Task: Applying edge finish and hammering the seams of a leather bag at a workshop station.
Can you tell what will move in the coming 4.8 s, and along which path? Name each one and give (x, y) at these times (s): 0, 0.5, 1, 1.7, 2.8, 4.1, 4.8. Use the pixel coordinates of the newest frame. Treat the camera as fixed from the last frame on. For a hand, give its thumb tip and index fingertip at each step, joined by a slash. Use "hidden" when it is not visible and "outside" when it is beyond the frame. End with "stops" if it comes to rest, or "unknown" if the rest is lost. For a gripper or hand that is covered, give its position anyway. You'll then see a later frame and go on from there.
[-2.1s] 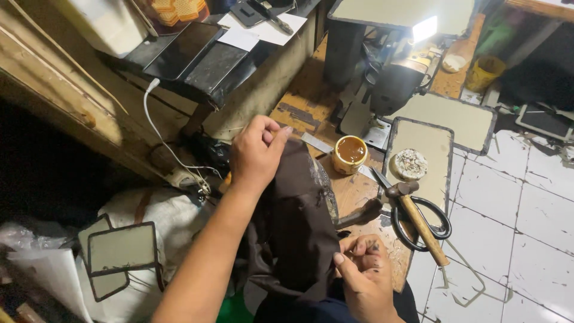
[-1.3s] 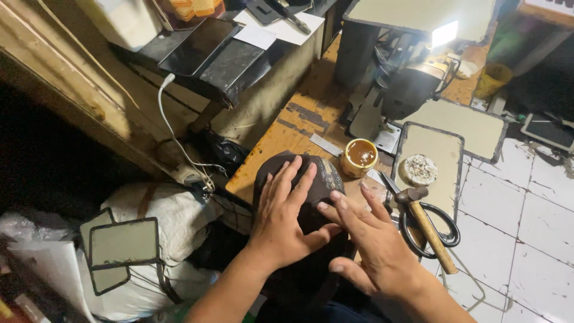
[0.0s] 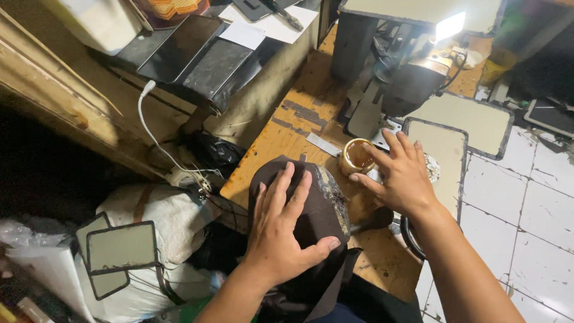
dark brown fabric bag piece: (307, 224) (306, 226) (303, 227) (305, 228) (309, 239) (299, 223) (300, 213)
left hand: (334, 242)/(309, 174) (334, 242)/(309, 173) (335, 242)/(308, 173) (334, 242)/(308, 174) (303, 212)/(306, 176) (287, 133)/(286, 121) (328, 234)/(314, 189)
right hand: (354, 179)/(364, 146) (366, 185)/(373, 162) (346, 219)/(330, 207) (347, 221)/(331, 213) (314, 286)/(361, 250) (345, 265)/(365, 222) (326, 271)/(362, 223)

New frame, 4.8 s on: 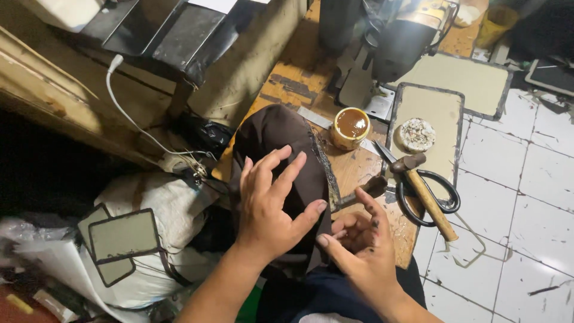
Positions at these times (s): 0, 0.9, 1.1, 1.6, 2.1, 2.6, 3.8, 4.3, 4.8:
dark brown fabric bag piece: (291, 184) (295, 191) (298, 191) (296, 189) (293, 191) (293, 192) (295, 191) (293, 204) (293, 191)
left hand: (321, 202)/(304, 157) (322, 208)/(301, 146) (325, 209)/(304, 144) (325, 209)/(303, 142) (326, 207)/(308, 143) (328, 209)/(308, 142) (316, 212)/(309, 143) (287, 135)/(282, 122) (269, 99)/(267, 91)
right hand: (322, 240)/(357, 190) (339, 245)/(360, 197) (372, 193)/(405, 156) (346, 152)/(353, 122) (357, 149)/(371, 139) (342, 171)/(320, 163) (346, 227)/(331, 216) (323, 250)/(347, 210) (339, 234)/(365, 190)

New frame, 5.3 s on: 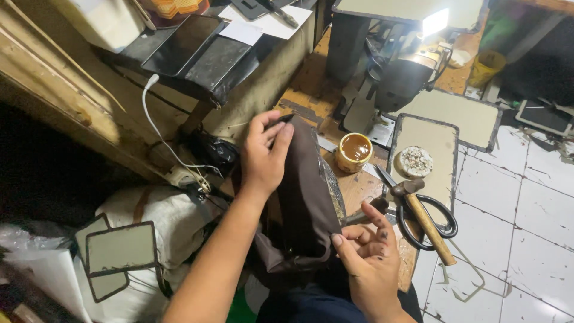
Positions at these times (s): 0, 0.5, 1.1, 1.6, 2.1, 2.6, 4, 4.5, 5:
dark brown fabric bag piece: (298, 199) (290, 191) (291, 187) (289, 186) (290, 188) (292, 188) (299, 204) (303, 193) (291, 183)
left hand: (288, 129)/(277, 115) (328, 215)/(314, 169) (329, 216)/(315, 166) (329, 216)/(315, 167) (330, 214)/(315, 166) (329, 215)/(314, 166) (302, 154)/(294, 142) (298, 121)/(291, 116) (317, 201)/(296, 166)
right hand: (338, 237)/(365, 205) (366, 214)/(390, 184) (352, 169)/(361, 136) (363, 171)/(366, 153) (346, 197)/(332, 185) (350, 212)/(331, 196) (334, 266)/(356, 251) (339, 237)/(364, 223) (338, 235)/(365, 221)

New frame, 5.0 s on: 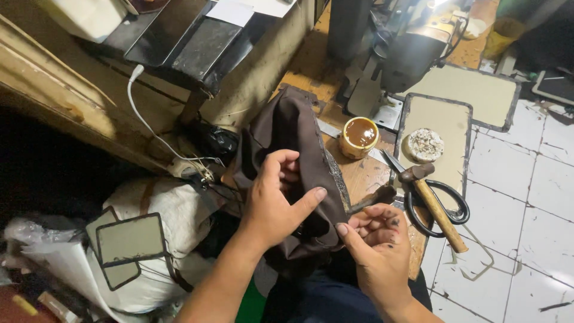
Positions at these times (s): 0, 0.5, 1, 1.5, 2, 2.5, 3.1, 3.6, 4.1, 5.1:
dark brown fabric bag piece: (291, 175) (287, 170) (285, 168) (287, 171) (286, 174) (286, 172) (295, 182) (296, 190) (293, 198) (297, 214)
left hand: (319, 193)/(296, 157) (332, 212)/(318, 162) (331, 216)/(322, 158) (330, 217)/(321, 158) (331, 217)/(322, 151) (331, 218)/(323, 151) (326, 214)/(305, 150) (318, 193)/(308, 163) (330, 192)/(325, 171) (288, 153)/(276, 142)
right hand: (343, 227)/(371, 212) (382, 170)/(415, 139) (355, 157)/(364, 126) (367, 165)/(373, 142) (350, 184)/(331, 168) (354, 199)/(335, 194) (362, 245)/(383, 236) (343, 250)/(367, 248) (342, 244)/(366, 244) (339, 246)/(361, 241)

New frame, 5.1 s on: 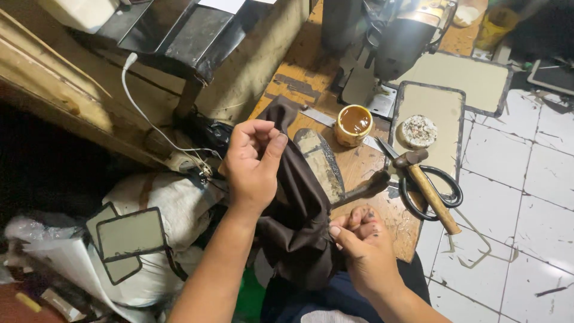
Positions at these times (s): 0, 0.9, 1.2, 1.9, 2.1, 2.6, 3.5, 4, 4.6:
dark brown fabric bag piece: (291, 197) (289, 216) (291, 205) (267, 201) (290, 195) (296, 188) (282, 186) (281, 182) (285, 185)
left hand: (281, 137)/(269, 127) (292, 160)/(281, 149) (285, 171)/(274, 162) (229, 154)/(214, 144) (290, 125)/(288, 115) (288, 141)/(288, 120) (326, 203)/(295, 138) (327, 201)/(295, 136) (328, 209)/(298, 139)
right hand: (334, 229)/(356, 223) (314, 252)/(337, 245) (302, 249)/(323, 238) (290, 254)/(311, 246) (323, 223)/(346, 219) (335, 214)/(360, 210) (344, 183)/(322, 163) (346, 187)/(322, 171) (351, 216)/(333, 195)

